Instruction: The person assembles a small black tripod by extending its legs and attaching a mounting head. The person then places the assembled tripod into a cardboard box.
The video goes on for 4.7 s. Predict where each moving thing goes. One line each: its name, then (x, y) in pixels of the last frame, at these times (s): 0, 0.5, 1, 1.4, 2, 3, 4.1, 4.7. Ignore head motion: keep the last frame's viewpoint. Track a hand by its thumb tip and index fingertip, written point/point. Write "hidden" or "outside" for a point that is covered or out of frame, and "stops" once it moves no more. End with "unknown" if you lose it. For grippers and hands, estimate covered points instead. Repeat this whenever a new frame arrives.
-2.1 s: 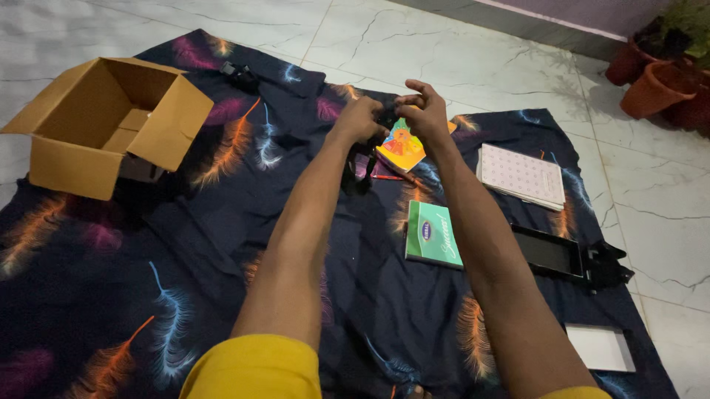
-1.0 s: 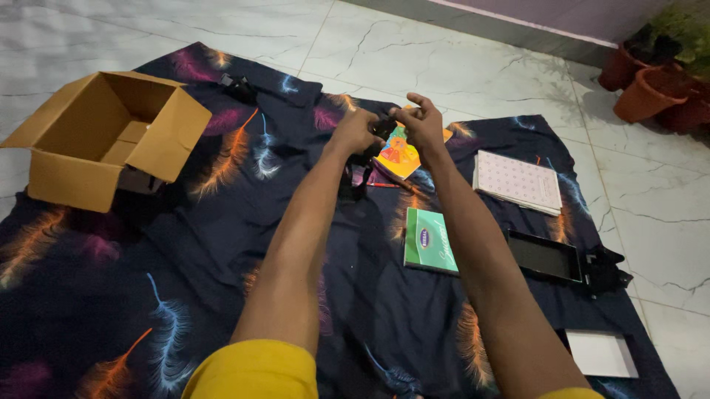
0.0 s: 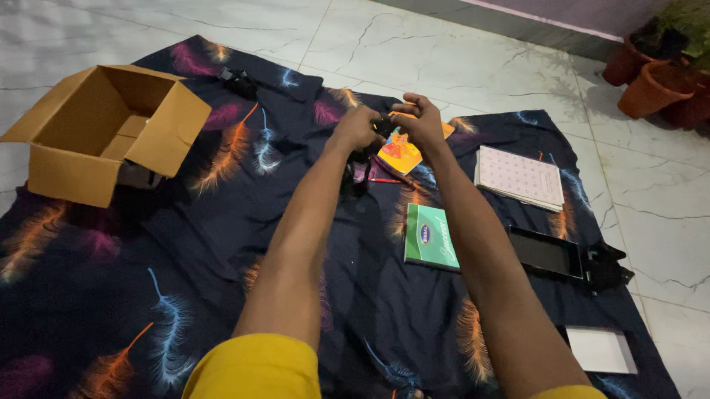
black phone clamp mounting head: (383, 125) (381, 123) (379, 128) (380, 126) (381, 127) (378, 131) (386, 130) (391, 110)
left hand: (382, 144)/(382, 126) (382, 140)/(376, 120) (381, 144)/(376, 125) (380, 143)/(376, 126) (382, 144)/(378, 125) (376, 143)/(379, 127) (387, 146)/(383, 130) (396, 120)/(385, 114)
right hand: (391, 118)/(401, 99) (393, 112)/(407, 103) (388, 121)/(401, 107) (393, 116)/(404, 108) (393, 107)/(404, 109) (386, 124)/(390, 125) (400, 118)/(408, 125) (420, 99)/(412, 124)

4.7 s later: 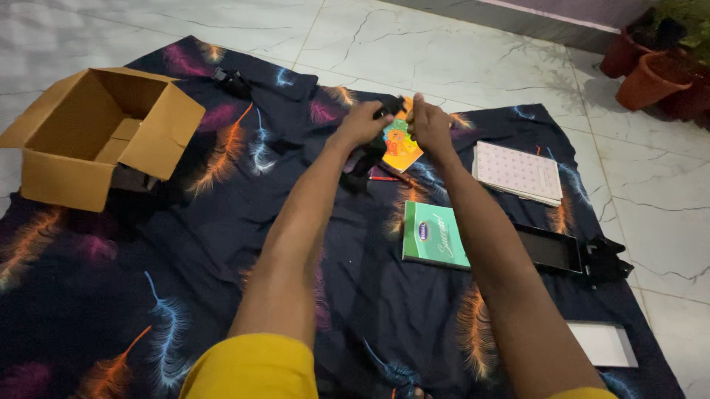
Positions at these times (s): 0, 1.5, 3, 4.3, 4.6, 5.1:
black phone clamp mounting head: (388, 109) (368, 85) (395, 87) (390, 96) stops
black mount base with straps: (364, 163) (368, 161) (383, 155) (378, 163) (369, 161) (368, 159)
left hand: (393, 118)/(382, 112) (354, 59)/(373, 85) (396, 88)/(394, 92) (392, 100)/(389, 91) stops
right hand: (417, 97)/(409, 122) (371, 127)/(366, 119) (384, 126)/(389, 119) (375, 137)/(386, 127) (374, 138)/(381, 126) (366, 148)/(378, 121)

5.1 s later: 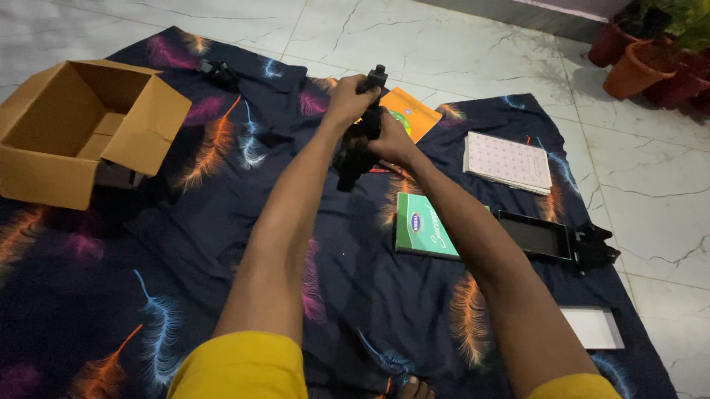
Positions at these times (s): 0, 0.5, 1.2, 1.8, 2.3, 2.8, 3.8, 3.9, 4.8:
black phone clamp mounting head: (374, 85) (376, 93) (374, 93) (375, 91) (376, 96) (376, 90) (334, 77) (337, 76) (361, 80)
black mount base with straps: (357, 153) (359, 162) (362, 167) (364, 167) (359, 172) (372, 162) (343, 156) (342, 159) (369, 156)
left hand: (379, 89)/(372, 82) (387, 101)/(382, 94) (387, 103)/(373, 87) (393, 98)/(381, 95) (394, 95)/(388, 100) (403, 94)/(390, 96) (362, 62)/(342, 80) (367, 61)/(350, 77) (391, 71)/(371, 85)
right hand: (355, 142)/(366, 114) (358, 152)/(361, 120) (361, 141)/(367, 130) (356, 140)/(362, 129) (354, 142)/(359, 127) (369, 145)/(365, 123) (352, 135)/(349, 121) (353, 135)/(364, 112) (355, 142)/(357, 139)

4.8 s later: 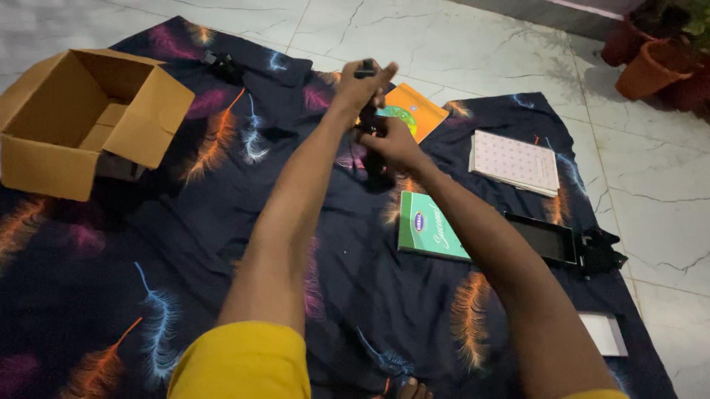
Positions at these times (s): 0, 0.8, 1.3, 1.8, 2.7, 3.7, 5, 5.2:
black phone clamp mounting head: (366, 75) (363, 76) (343, 71) (366, 79) (368, 78) (336, 53) (318, 99) (320, 92)
black mount base with straps: (374, 153) (361, 154) (349, 147) (357, 161) (366, 150) (341, 158) (344, 158) (347, 157)
left hand: (397, 66)/(376, 81) (396, 72)/(376, 84) (371, 62)/(351, 78) (397, 71)/(376, 85) (399, 75)/(378, 88) (363, 34)/(342, 59) (330, 86)/(322, 92) (335, 83)/(329, 90)
right hand: (359, 139)/(362, 136) (360, 132)/(359, 122) (369, 125)/(361, 126) (358, 139)/(358, 124) (361, 134)/(356, 124) (339, 158)/(340, 153) (324, 189)/(320, 176) (334, 191)/(331, 173)

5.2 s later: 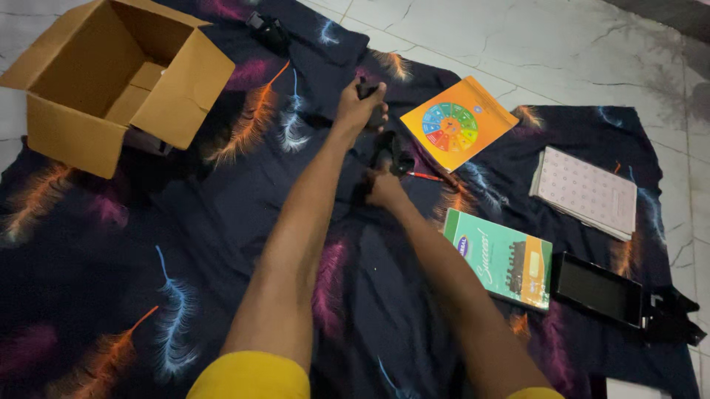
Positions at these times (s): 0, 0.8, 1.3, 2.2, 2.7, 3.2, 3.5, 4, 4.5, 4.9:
black phone clamp mounting head: (367, 93) (416, 66) (412, 62) (414, 72) (412, 74) (406, 77) (404, 79) (410, 86) (402, 97) (403, 97)
black mount base with straps: (386, 161) (417, 163) (417, 147) (411, 155) (408, 159) (407, 168) (408, 160) (405, 168) (413, 164) (411, 157)
left hand: (386, 86)/(378, 91) (422, 69)/(418, 62) (422, 49)/(405, 45) (423, 64)/(403, 54) (419, 65)/(406, 49) (421, 78)/(400, 40) (428, 80)/(406, 50) (431, 104)/(422, 65) (422, 117)/(415, 80) (422, 122)/(413, 79)
right hand: (366, 195)/(366, 175) (439, 143)/(429, 131) (429, 134)/(431, 105) (428, 134)/(423, 120) (423, 134)/(434, 121) (421, 129)/(428, 120) (424, 127)/(435, 119) (420, 127)/(428, 120) (427, 128)/(444, 113) (424, 125)/(436, 105)

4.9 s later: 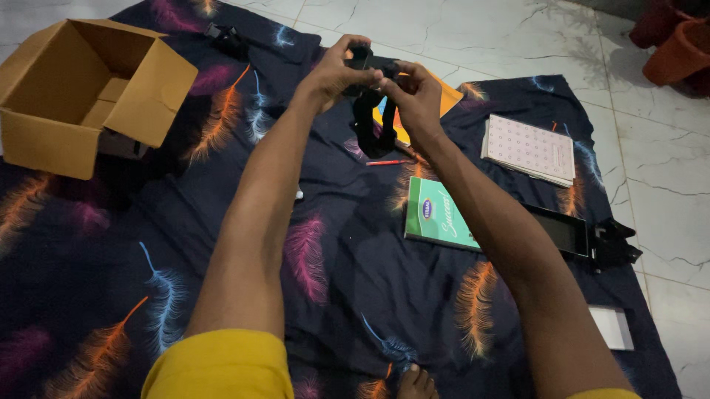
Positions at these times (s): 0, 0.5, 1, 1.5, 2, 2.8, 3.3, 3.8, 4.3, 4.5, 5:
black phone clamp mounting head: (361, 60) (361, 57) (358, 56) (353, 54) (352, 46) (358, 44) (364, 45) (365, 47) (381, 45) (377, 41) (370, 40)
black mount base with straps: (375, 116) (376, 115) (376, 113) (375, 122) (364, 126) (371, 127) (372, 132) (371, 135) (368, 135) (370, 132) (378, 134)
left hand: (380, 80)/(367, 44) (380, 73)/(367, 39) (382, 68)/(365, 36) (353, 23)/(351, 26) (360, 43)/(340, 21) (374, 49)/(349, 23) (377, 53)/(356, 22) (379, 56)/(360, 25) (384, 61)/(383, 18) (380, 55)/(375, 16) (374, 54)/(360, 13)
right hand: (382, 83)/(392, 65) (387, 89)/(403, 69) (382, 85)/(406, 80) (386, 80)/(387, 78) (370, 90)/(380, 91) (378, 87)/(386, 91) (376, 91)/(382, 93) (378, 95)/(383, 96) (377, 97)/(385, 98) (381, 90)/(388, 93) (385, 82)/(385, 83)

